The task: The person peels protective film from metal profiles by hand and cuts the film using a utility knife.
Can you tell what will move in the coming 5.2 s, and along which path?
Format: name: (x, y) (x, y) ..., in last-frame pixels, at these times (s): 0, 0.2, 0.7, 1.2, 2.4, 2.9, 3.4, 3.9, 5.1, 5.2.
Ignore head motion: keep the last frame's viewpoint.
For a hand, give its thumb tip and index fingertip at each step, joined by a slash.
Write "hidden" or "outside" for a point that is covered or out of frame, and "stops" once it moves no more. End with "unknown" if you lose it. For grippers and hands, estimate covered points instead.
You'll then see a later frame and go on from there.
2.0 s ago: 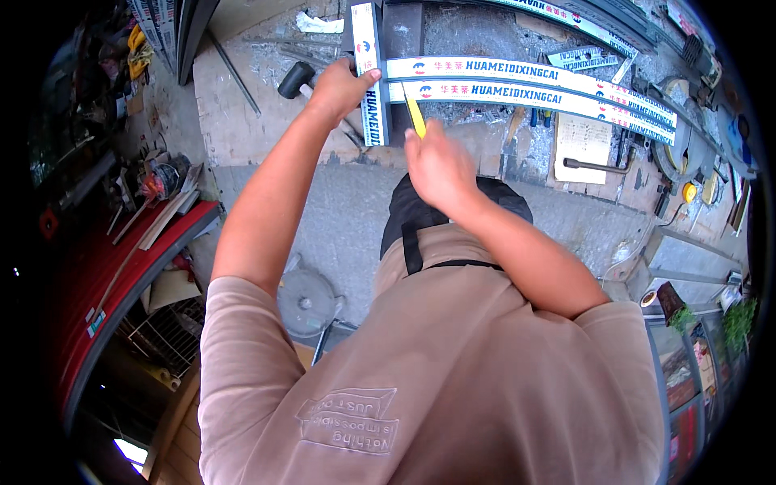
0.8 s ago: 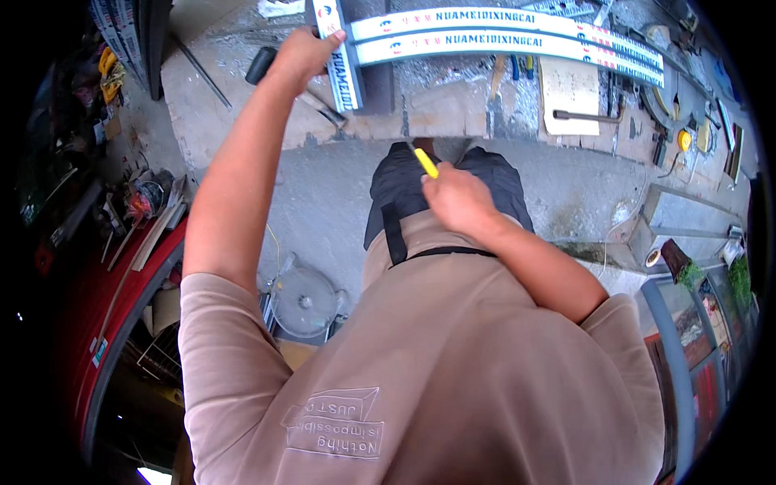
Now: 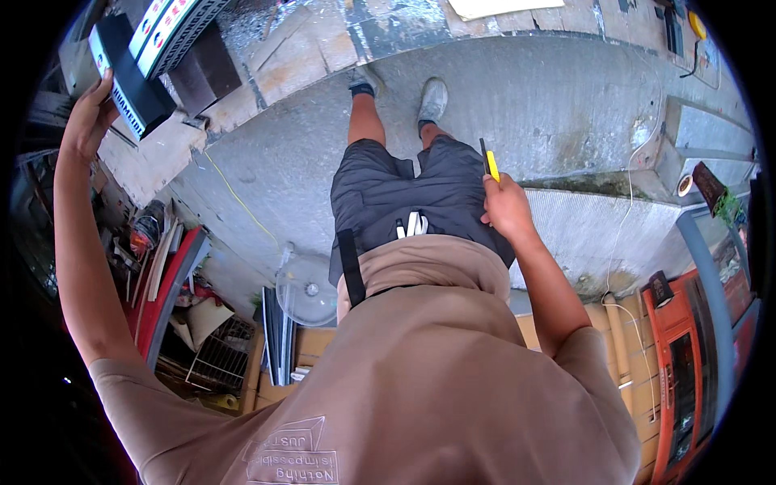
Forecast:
short dark metal profile with white film: (127, 80) (121, 84) (145, 58) (152, 111) (190, 136) (171, 98) (163, 99) (170, 101) (148, 74) (149, 72)
pair of long metal profiles with white printed film: (179, 21) (179, 21) (179, 21) (179, 21) outside outside outside outside outside outside
yellow utility knife: (492, 165) (490, 162) (522, 149) (517, 135) outside outside outside outside outside outside
left hand: (111, 70)/(123, 75) (103, 78)/(117, 79) (141, 50)/(150, 57) (150, 114)/(153, 116) (188, 145)/(196, 139) (174, 111)/(181, 110) (158, 111)/(166, 106) (162, 111)/(173, 107) (144, 78)/(151, 82) (146, 75)/(153, 80)
right hand: (488, 175)/(489, 192) (485, 173)/(486, 189) (517, 160)/(516, 176) (511, 149)/(515, 168) unknown

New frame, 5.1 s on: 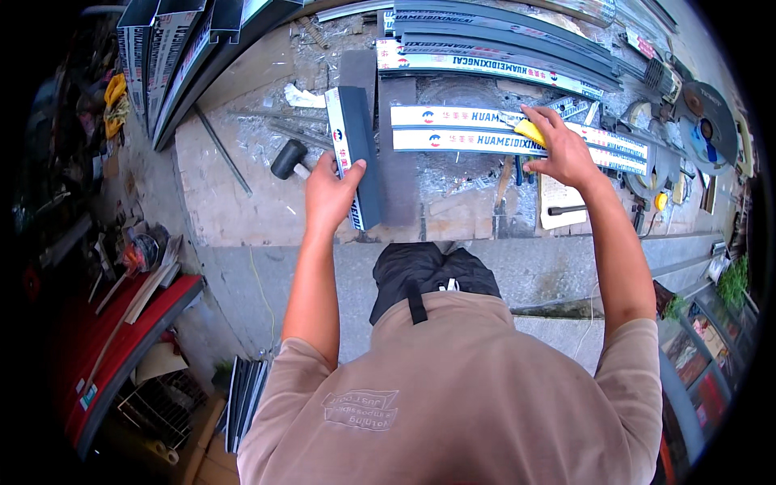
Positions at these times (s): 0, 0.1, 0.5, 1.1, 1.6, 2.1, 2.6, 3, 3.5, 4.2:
short dark metal profile with white film: (354, 156) (356, 156) (358, 153) (376, 139) stops
yellow utility knife: (529, 130) (526, 129) (527, 130) (527, 129) (521, 129) (509, 141) (502, 150) (505, 129) (500, 128) (493, 125)
left hand: (359, 162)/(344, 162) (362, 162)/(348, 162) (366, 159)/(351, 160) (390, 148)/(361, 140) (379, 140)/(366, 126) (376, 129)/(368, 121) (376, 130)/(368, 123) (376, 131)/(367, 123) (375, 132)/(365, 125) (372, 132)/(363, 128)
right hand: (532, 169)/(525, 108) (532, 166)/(523, 109) (532, 166)/(525, 110) (524, 165)/(525, 111) (521, 162)/(520, 107) (514, 158)/(517, 128) (508, 160)/(512, 139) (518, 157)/(506, 105) (503, 162)/(506, 110) (497, 154)/(502, 108)

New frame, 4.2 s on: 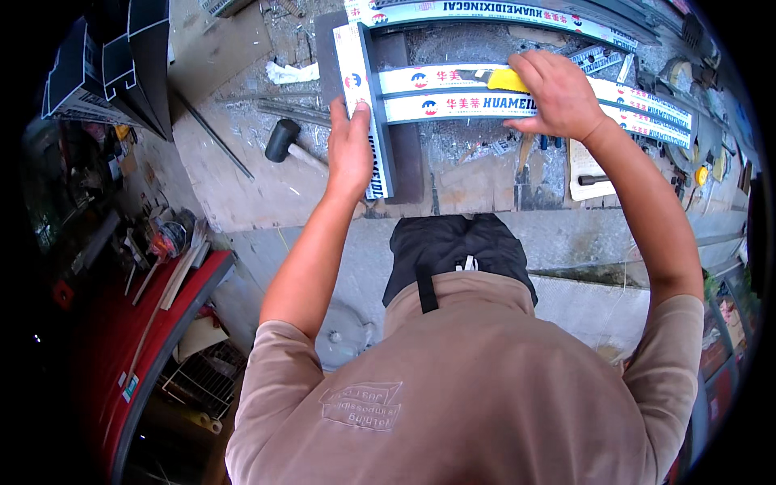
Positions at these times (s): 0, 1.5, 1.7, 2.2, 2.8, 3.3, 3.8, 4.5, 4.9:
short dark metal profile with white film: (364, 108) hidden hidden (365, 157) (351, 117) stops
pair of long metal profiles with white printed film: (543, 92) hidden hidden hidden (524, 80) (526, 69) (530, 74) (538, 76) (550, 80)
yellow utility knife: (504, 80) hidden hidden hidden hidden (518, 59) (516, 62) stops
left hand: (356, 103)/(350, 97) (359, 63)/(367, 66) (357, 68)/(360, 71) (378, 93)/(349, 85) (414, 234)/(416, 228) (435, 191)/(428, 174) (436, 174)/(430, 157) (436, 177)/(431, 162) (448, 231)/(443, 226)
right hand: (513, 115)/(513, 58) (510, 98)/(516, 46) (509, 96)/(515, 45) (510, 104)/(516, 50) (511, 103)/(513, 43) (517, 100)/(515, 42) (516, 103)/(518, 47) stops

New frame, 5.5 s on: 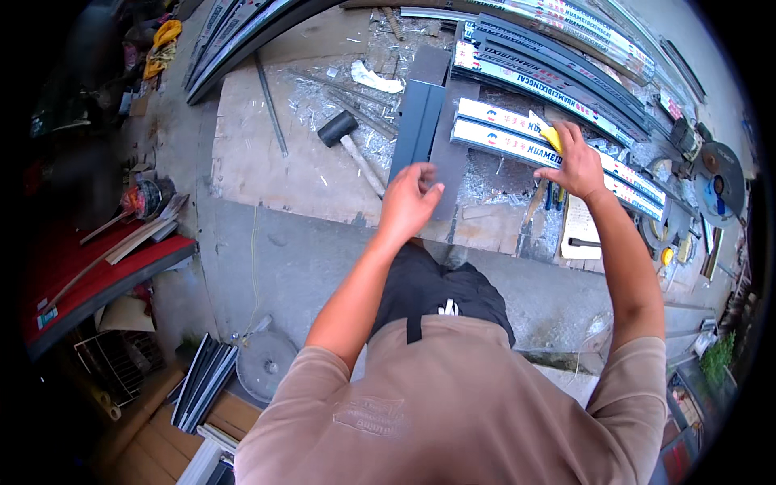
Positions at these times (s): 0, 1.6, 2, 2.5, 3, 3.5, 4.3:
short dark metal profile with white film: (416, 136) (416, 136) (408, 136) (425, 131) (436, 129) stops
yellow utility knife: (552, 136) (541, 172) (540, 171) (542, 167) (542, 165) (559, 149) (562, 149)
left hand: (440, 187)/(430, 169) (443, 144)/(439, 116) (407, 130)/(384, 120) (442, 125)/(414, 118) (451, 116)/(429, 115) (443, 103)/(429, 95) (447, 98)/(427, 92)
right hand: (539, 175)/(557, 122) (537, 180)/(555, 155) (536, 179)/(554, 153) (539, 176)/(554, 154) (538, 174)/(553, 153) (551, 158)/(566, 141) (553, 158)/(566, 136)

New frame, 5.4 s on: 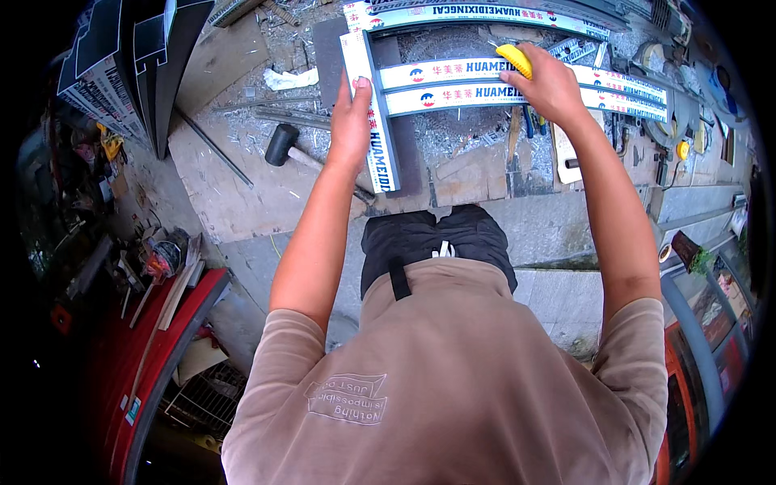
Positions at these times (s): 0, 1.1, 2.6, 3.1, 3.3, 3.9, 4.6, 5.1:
yellow utility knife: (514, 58) (514, 67) (511, 66) (509, 67) (508, 68) (509, 60) (396, 90) (391, 85)
left hand: (362, 78)/(351, 71) (360, 77)/(354, 68) (367, 79)/(371, 89) (373, 81)/(359, 90) (374, 83)/(364, 95) (376, 87)/(366, 96) (381, 84)/(370, 95) (384, 82)/(373, 93)
right hand: (505, 75)/(519, 48) (511, 98)/(509, 50) (508, 97)/(506, 50) (507, 96)/(506, 50) (507, 96)/(504, 50) (498, 82)/(504, 45) (405, 101)/(407, 93) (399, 94)/(404, 103)

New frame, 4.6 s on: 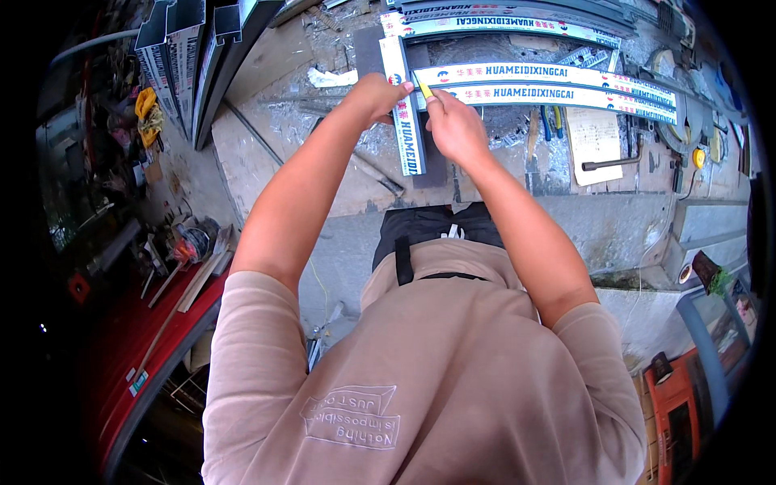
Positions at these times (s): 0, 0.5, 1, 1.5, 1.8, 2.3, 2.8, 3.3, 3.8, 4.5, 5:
short dark metal profile with white film: (404, 105) (406, 104) (405, 103) (403, 103) (403, 103) (401, 103) (401, 102) (351, 157) (340, 161) (348, 182) (367, 177)
pair of long metal profiles with white printed film: (555, 85) (555, 85) (555, 85) (555, 85) (555, 85) (555, 85) (564, 89) (576, 68) (630, 134) (567, 99) (560, 88)
yellow utility knife: (426, 91) (422, 87) (428, 120) (426, 87) (418, 85) (491, 150) (540, 88) (602, 91) (662, 174) (595, 118) (603, 111)
left hand: (413, 86)/(403, 96) (415, 84)/(406, 94) (415, 84)/(404, 95) (412, 84)/(404, 93) (412, 84)/(403, 94) (411, 84)/(400, 93) (408, 90)/(389, 91) (357, 154)/(345, 141) (344, 170)/(332, 153) (348, 191)/(338, 181) (372, 175)/(362, 171)
right hand: (433, 100)/(436, 94) (428, 94)/(433, 103) (431, 130)/(440, 139) (429, 96)/(434, 106) (421, 90)/(430, 103) (491, 162)/(495, 162) (555, 116)/(528, 56) (591, 112)/(613, 61) (684, 132)/(679, 132) (604, 73)/(593, 75) (613, 67)/(601, 78)

